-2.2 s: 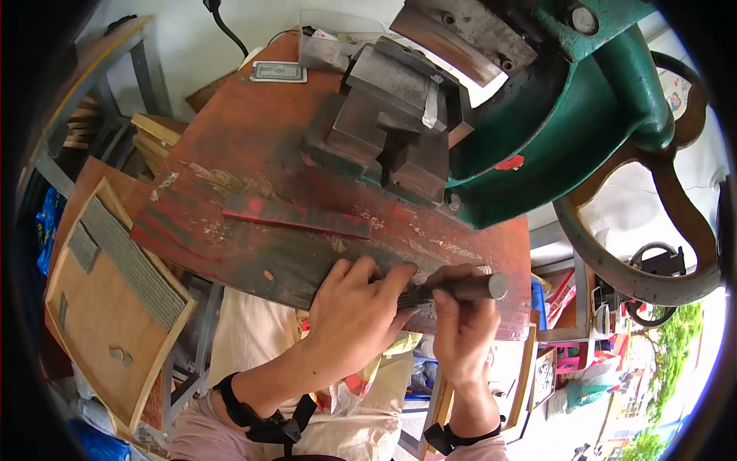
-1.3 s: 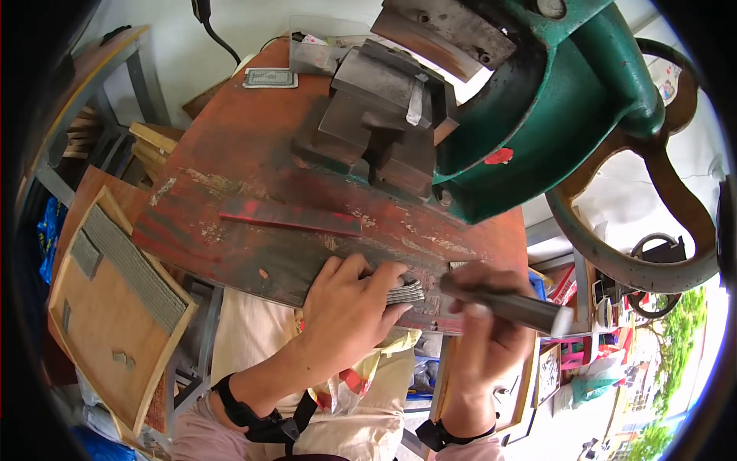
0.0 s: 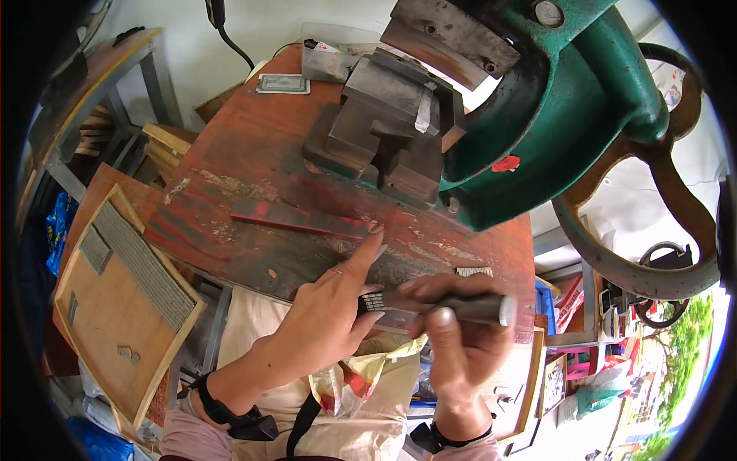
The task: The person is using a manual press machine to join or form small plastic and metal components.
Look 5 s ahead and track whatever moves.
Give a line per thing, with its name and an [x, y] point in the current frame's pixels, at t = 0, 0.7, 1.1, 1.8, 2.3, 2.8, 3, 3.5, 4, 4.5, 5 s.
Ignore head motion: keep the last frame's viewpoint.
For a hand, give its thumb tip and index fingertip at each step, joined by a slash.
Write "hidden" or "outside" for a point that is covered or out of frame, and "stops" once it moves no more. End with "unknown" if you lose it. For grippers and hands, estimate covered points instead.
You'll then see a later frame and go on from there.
steel cylinder rod: [451, 307] [469, 315] [452, 314] [552, 332] [480, 398] [477, 401] [477, 400] [475, 400] [477, 401] [483, 408] [483, 408]
bundle of metal link strips: [372, 302] [382, 302] [375, 303] [393, 297] [419, 301] [354, 359] hidden hidden hidden hidden hidden
short metal link strip: [473, 272] [473, 272] [473, 272] [473, 272] [473, 272] [473, 272] [473, 272] [467, 265] [468, 281] [438, 389] [394, 389]
left hand: [370, 314]/[370, 230] [375, 319]/[367, 231] [377, 319]/[366, 233] [376, 314]/[371, 235] [418, 310]/[427, 279] [363, 344]/[365, 343] [358, 374]/[352, 344] [457, 268]/[461, 255] [464, 288]/[471, 277] [440, 399]/[443, 376] [404, 404]/[406, 381]
right hand: [429, 310]/[459, 278] [441, 318]/[472, 290] [413, 313]/[422, 293] [538, 328]/[547, 308] [475, 401]/[482, 397] [474, 407]/[481, 403] [474, 405]/[480, 402] [471, 405]/[480, 403] [471, 404]/[484, 403] [446, 394]/[459, 389] [414, 404]/[428, 397]

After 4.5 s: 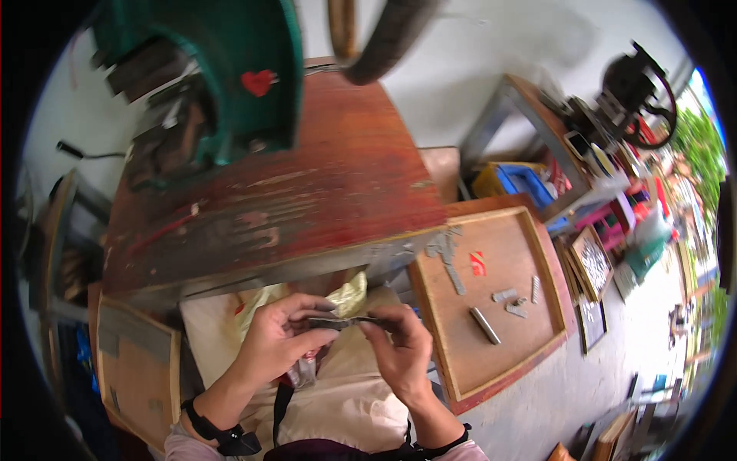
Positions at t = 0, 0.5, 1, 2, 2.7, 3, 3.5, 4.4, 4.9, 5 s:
short metal link strip: [336, 322] [276, 334] [232, 348] [160, 398] [142, 414] [143, 416] [144, 408] [216, 351] [216, 356] [216, 357]
small metal link piece: hidden hidden hidden hidden hidden [151, 401] [251, 329] [226, 349] [221, 354] [221, 355]
left hand: [333, 333]/[332, 305] [284, 347]/[279, 321] [237, 356]/[227, 333] [161, 397]/[160, 391] [140, 410]/[140, 411] [142, 413]/[142, 414] [141, 406]/[140, 404] [237, 357]/[233, 342] [235, 363]/[225, 349] [236, 362]/[215, 345]
right hand: [360, 325]/[372, 314] [305, 345]/[313, 333] [245, 344]/[232, 340] [198, 373]/[198, 370] [144, 401]/[142, 396] [151, 404]/[153, 401] [255, 331]/[253, 327] [237, 345]/[220, 335] [228, 349]/[216, 335] [228, 350]/[216, 336]

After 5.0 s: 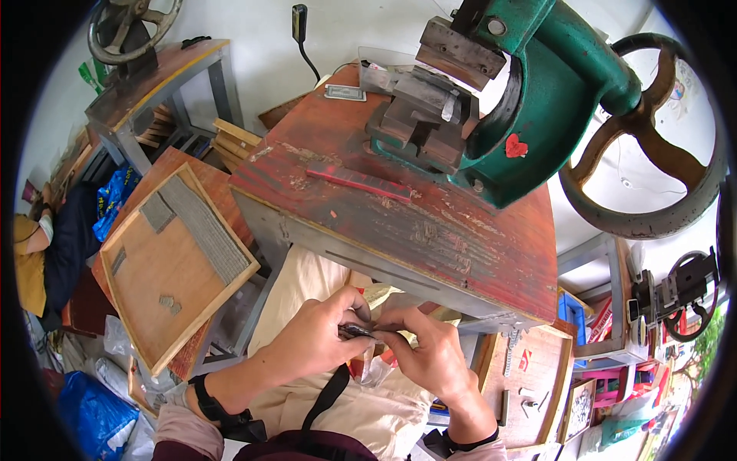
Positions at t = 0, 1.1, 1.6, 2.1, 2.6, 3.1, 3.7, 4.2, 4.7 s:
steel cylinder rod: [503, 408] [503, 408] [503, 408] [522, 394] [456, 220] [422, 215] [423, 211] [445, 202] [447, 196]
short metal link strip: [357, 331] [369, 320] [376, 266] [380, 240] [389, 251] [384, 256] [384, 255] [391, 251] [391, 251]
left hand: [373, 345]/[361, 319] [375, 333]/[376, 303] [379, 267]/[371, 251] [388, 245]/[377, 221] [391, 254]/[375, 237] stops
right hand: [384, 333]/[385, 317] [386, 344]/[394, 320] [488, 369]/[504, 363] [522, 393]/[524, 389] [439, 239]/[451, 218] [406, 240]/[416, 222] [409, 239]/[413, 213] [430, 224]/[442, 204] [431, 219]/[440, 199]

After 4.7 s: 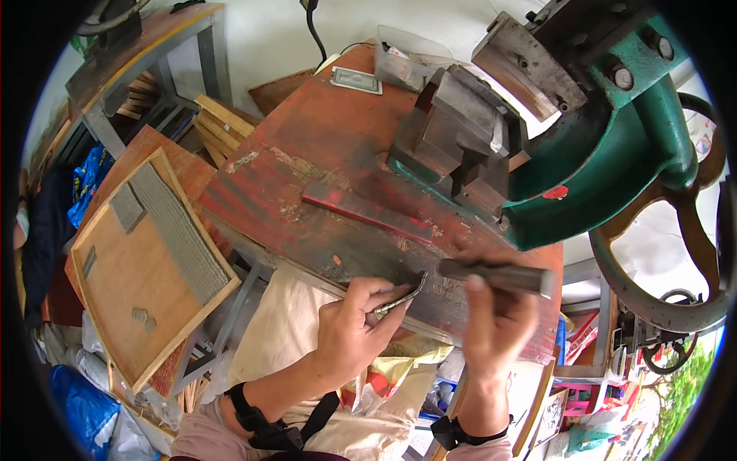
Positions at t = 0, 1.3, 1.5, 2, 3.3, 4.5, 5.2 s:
steel cylinder rod: [495, 277] [497, 399] hidden hidden hidden [488, 424] [488, 424]
short metal link strip: [401, 300] [367, 351] [268, 324] [129, 255] hidden hidden hidden
stack of metal link strips: hidden hidden hidden hidden [145, 216] [140, 254] [435, 262]
left hand: [403, 306]/[382, 286] [367, 359]/[364, 335] [380, 350]/[378, 330] [137, 254]/[133, 248] [142, 230]/[137, 215] [271, 253]/[275, 222] [406, 269]/[417, 250]
right hand: [460, 282]/[475, 261] [494, 398]/[495, 394] [477, 414]/[485, 412] [518, 390]/[528, 389] [535, 369]/[541, 367] [470, 376]/[480, 369] [480, 388]/[488, 386]

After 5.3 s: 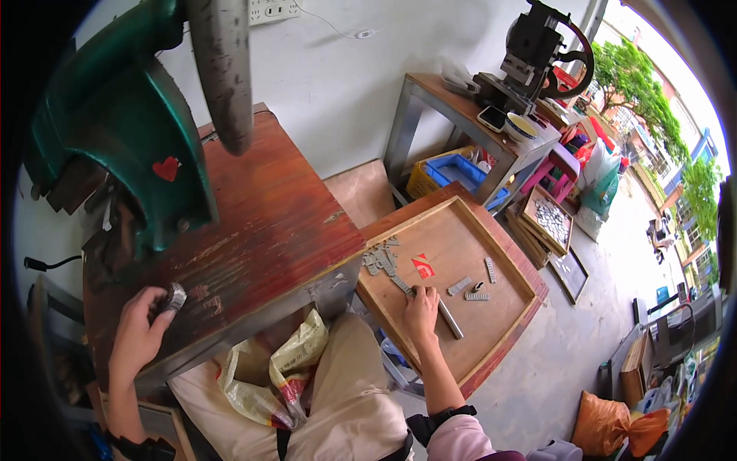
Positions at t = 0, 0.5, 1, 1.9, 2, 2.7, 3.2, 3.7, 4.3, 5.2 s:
stack of metal link strips: [173, 298] [187, 281] [180, 287] stops
long metal link strip: [402, 285] [410, 298] [266, 370] [207, 396] [207, 395] [231, 391] [261, 375] [236, 386] [197, 413] [221, 413]
left hand: [167, 317]/[164, 300] [178, 298]/[155, 266] [272, 380]/[260, 353] [235, 398]/[215, 376] [235, 397]/[214, 375] [252, 393]/[232, 371] [267, 390]/[249, 365] [235, 404]/[216, 379] [205, 411]/[186, 401] [239, 416]/[220, 400]
right hand: [409, 298]/[415, 289] [413, 306]/[415, 297] [289, 372]/[282, 364] [243, 399]/[235, 388] [241, 397]/[235, 385] [258, 393]/[256, 377] [269, 376]/[264, 370] [229, 386]/[229, 380] [219, 402]/[197, 394] [258, 271]/[248, 263]

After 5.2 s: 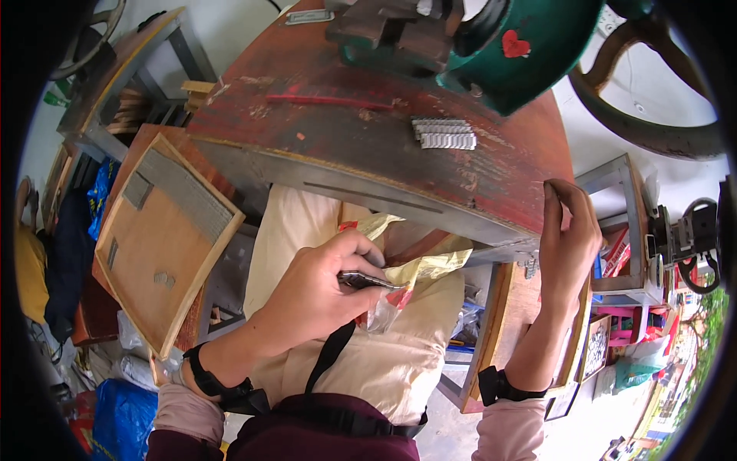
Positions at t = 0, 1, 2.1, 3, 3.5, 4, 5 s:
long metal link strip: [368, 280] [287, 156] [124, 211] [146, 286] [137, 290] [135, 287] [123, 267]
left hand: [383, 296]/[376, 265] [308, 157]/[299, 132] [113, 210]/[119, 203] [139, 278]/[141, 277] [139, 285]/[136, 284] [136, 283]/[133, 282] [128, 259]/[130, 258]
right hand: [547, 204]/[549, 192] [345, 153]/[348, 148] [359, 157]/[362, 142] [401, 145]/[404, 139] [386, 136]/[402, 135] [387, 135]/[402, 133] [427, 148]/[432, 134]

